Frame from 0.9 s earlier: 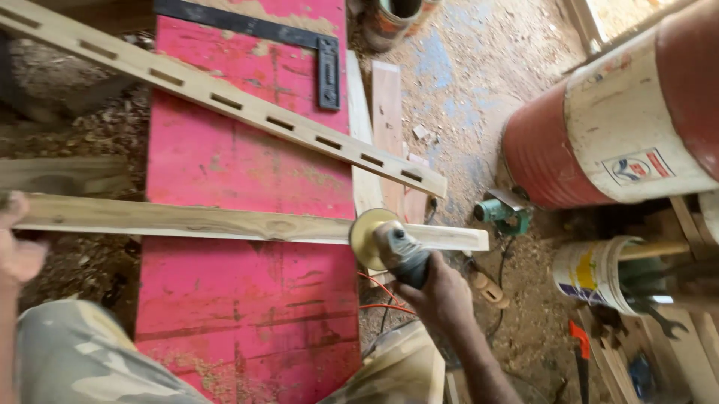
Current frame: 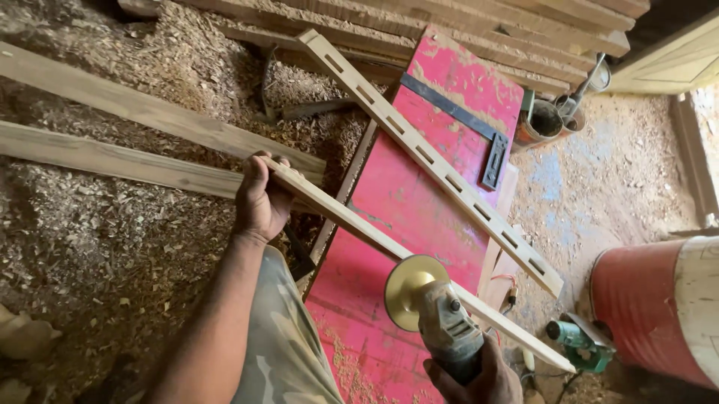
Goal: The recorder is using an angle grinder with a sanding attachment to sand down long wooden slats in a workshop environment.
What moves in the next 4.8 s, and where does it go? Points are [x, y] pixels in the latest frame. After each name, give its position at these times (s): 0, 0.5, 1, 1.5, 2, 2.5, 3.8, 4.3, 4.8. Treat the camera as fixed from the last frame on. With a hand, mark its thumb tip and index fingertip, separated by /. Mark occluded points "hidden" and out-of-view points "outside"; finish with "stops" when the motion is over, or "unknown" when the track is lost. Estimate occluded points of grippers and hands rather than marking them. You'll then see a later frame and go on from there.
angle grinder with sanding disc: [452, 334] [450, 339] [462, 346] [484, 355] [460, 336] [348, 244] [558, 341] [632, 393] outside
long slotted wooden slat: [410, 260] [425, 264] [446, 271] [455, 260] [435, 257] [434, 259] [401, 258] [407, 259] [415, 260]
left hand: [256, 162]/[266, 157] [274, 166]/[277, 166] [305, 187]/[300, 174] [311, 219]/[331, 190] [293, 179]/[292, 182] [296, 189]/[290, 193] [264, 168]/[258, 177] unknown
right hand: [426, 362]/[466, 325] [425, 371]/[464, 332] [436, 369]/[474, 353] [459, 376]/[496, 360] [436, 357]/[472, 344] [335, 277]/[368, 245] [543, 356]/[566, 352] [616, 397]/[623, 403] outside

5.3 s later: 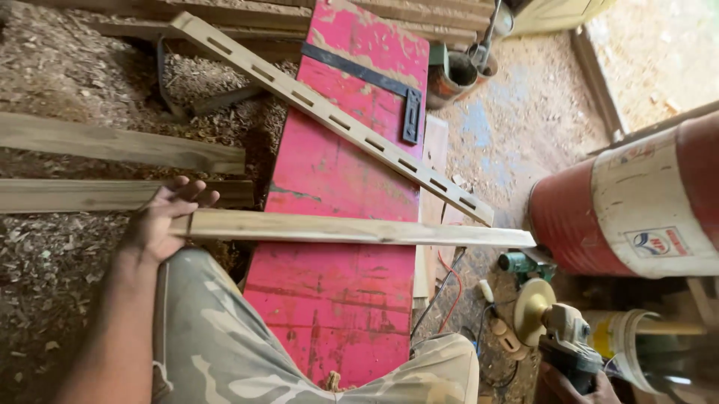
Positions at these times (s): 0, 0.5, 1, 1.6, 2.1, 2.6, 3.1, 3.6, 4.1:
angle grinder with sanding disc: [568, 350] [509, 304] [406, 266] [274, 186] [277, 193] [382, 240] [477, 287] [548, 323] [579, 396]
long slotted wooden slat: [359, 231] [367, 193] [348, 205] [369, 249] [370, 250] [328, 220] [334, 233] [351, 238] [369, 243]
left hand: [190, 205]/[187, 183] [200, 164]/[202, 158] [183, 146]/[199, 140] [189, 161]/[208, 151] [186, 160]/[206, 149] [171, 162]/[193, 154] [176, 161]/[190, 152] unknown
right hand: [550, 378]/[557, 348] [487, 332]/[500, 305] [386, 293]/[413, 264] [255, 214]/[293, 191] [260, 220]/[294, 193] [365, 262]/[391, 243] [464, 302]/[486, 296] [537, 328]/[548, 333] [564, 392]/[570, 402]

